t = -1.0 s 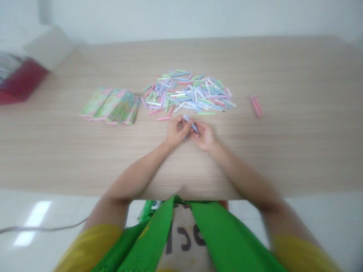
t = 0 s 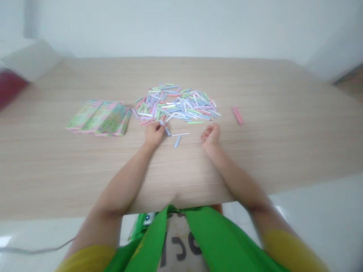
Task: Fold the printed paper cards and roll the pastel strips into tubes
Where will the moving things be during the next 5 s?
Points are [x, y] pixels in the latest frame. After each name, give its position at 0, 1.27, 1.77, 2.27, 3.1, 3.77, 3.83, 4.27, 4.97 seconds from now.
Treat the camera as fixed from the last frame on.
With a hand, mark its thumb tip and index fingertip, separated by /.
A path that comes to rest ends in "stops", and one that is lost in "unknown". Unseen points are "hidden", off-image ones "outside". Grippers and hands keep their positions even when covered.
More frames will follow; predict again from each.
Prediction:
light blue pen cap: [178, 141] [178, 141] [178, 141] [178, 141] [178, 141] [178, 141] [177, 141] [175, 133] [177, 133]
pink pen barrel: [204, 136] [202, 128] [198, 127] hidden hidden hidden hidden hidden [181, 126]
pink pen cap: hidden [158, 128] [158, 128] [146, 123] hidden hidden hidden hidden [148, 134]
right hand: [211, 122]/[209, 129] [202, 134]/[197, 126] [194, 137]/[192, 128] [206, 136]/[208, 137] [206, 131]/[212, 128] [179, 146]/[186, 135] [177, 145]/[184, 134] [182, 127]/[190, 118] [189, 125]/[188, 124]

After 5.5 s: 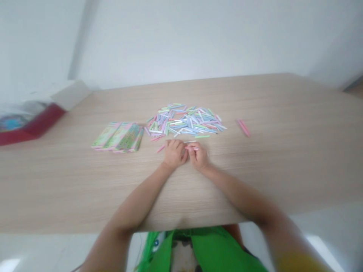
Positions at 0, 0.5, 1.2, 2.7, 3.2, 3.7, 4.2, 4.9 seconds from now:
pink pen barrel: [191, 148] [198, 148] [195, 146] [185, 156] [189, 148] [186, 158] [195, 150] [196, 144]
left hand: [188, 150]/[186, 148] [151, 139]/[150, 140] [154, 141]/[153, 139] [154, 138]/[153, 138] [152, 139]/[152, 138] [155, 140]/[155, 139] stops
right hand: [188, 148]/[186, 148] [193, 147]/[192, 150] [190, 145]/[193, 151] [178, 159]/[184, 157] [186, 149]/[185, 150] [180, 159]/[182, 159] [189, 150]/[187, 149] [191, 143]/[192, 144]

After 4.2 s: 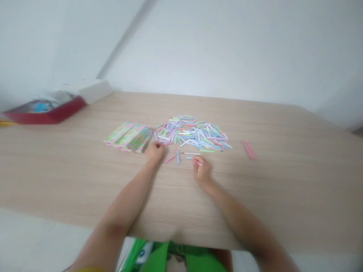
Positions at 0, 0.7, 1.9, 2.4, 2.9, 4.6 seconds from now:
pink pen barrel: [199, 162] [200, 157] [197, 155] [205, 153] [203, 155] [193, 168]
left hand: [163, 146]/[162, 146] [162, 145]/[162, 146] [194, 147]/[190, 147] [195, 148]/[196, 148] unknown
right hand: [194, 162]/[191, 160] [196, 156]/[196, 156] [194, 154]/[195, 158] [203, 150]/[202, 152] [211, 152]/[205, 154] [193, 161]/[193, 166]

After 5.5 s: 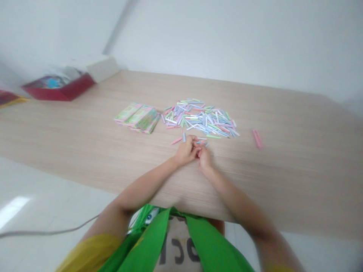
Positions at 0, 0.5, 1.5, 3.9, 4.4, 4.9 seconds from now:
pink pen barrel: [199, 151] [199, 147] [200, 146] [196, 144] [201, 145] [203, 146]
left hand: [200, 149]/[197, 142] [199, 143]/[191, 134] [198, 141]/[195, 145] [198, 145]/[199, 140] [191, 134]/[193, 131] [178, 117]/[177, 121]
right hand: [200, 142]/[198, 148] [193, 145]/[193, 146] [195, 145]/[196, 149] [198, 146]/[192, 145] [202, 143]/[198, 147] [203, 143]/[200, 147]

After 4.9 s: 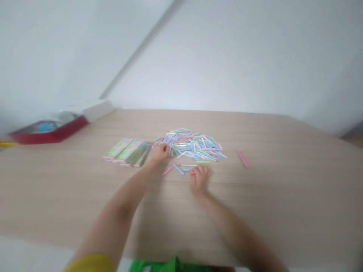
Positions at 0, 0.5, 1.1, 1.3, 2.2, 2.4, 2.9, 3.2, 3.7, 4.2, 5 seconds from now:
pink pen barrel: [193, 173] [189, 174] [190, 174] [190, 174] [184, 174] [184, 176] [185, 174] [185, 175] [185, 177] [186, 176] [185, 182]
left hand: [167, 147]/[167, 150] [167, 128]/[165, 125] [165, 134]/[166, 133] [164, 136]/[164, 136] [181, 174]/[182, 175] [182, 174]/[182, 175] [182, 175]/[181, 177] [181, 172]/[181, 175] [183, 175]/[183, 176] [184, 176]/[186, 174] [187, 180]/[181, 176]
right hand: [192, 170]/[190, 175] [192, 174]/[187, 176] [192, 174]/[187, 176] [191, 173]/[186, 176] [189, 175]/[188, 177] [188, 176]/[188, 178] [190, 176]/[190, 179] [189, 177]/[190, 179] [190, 177]/[191, 178] [191, 177]/[192, 180] [188, 179]/[186, 185]

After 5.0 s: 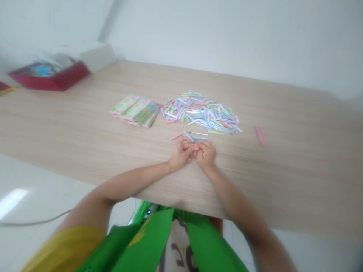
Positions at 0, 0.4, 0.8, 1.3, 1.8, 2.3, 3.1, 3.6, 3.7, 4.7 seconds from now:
white pen refill: [198, 134] [198, 134] [198, 134] [198, 134] [198, 134] [201, 134] [202, 133] [201, 132] [202, 131] [195, 141]
pink pen barrel: [195, 149] [194, 148] [195, 145] [190, 149] [202, 150] [208, 135] [213, 136] [209, 136] [205, 136] [198, 144]
left hand: [199, 146]/[191, 142] [194, 149]/[197, 146] [196, 147]/[195, 144] [191, 153]/[191, 147] [183, 142]/[186, 140] [197, 132]/[197, 132] [196, 130]/[197, 132] [198, 131]/[198, 133] [202, 133]/[203, 133] [200, 142]/[197, 143]
right hand: [198, 146]/[195, 152] [197, 150]/[196, 155] [196, 147]/[191, 149] [187, 150]/[189, 151] [199, 152]/[195, 149] [208, 136]/[209, 134] [212, 137]/[212, 137] [210, 139]/[208, 137] [208, 138]/[207, 137] [198, 144]/[197, 144]

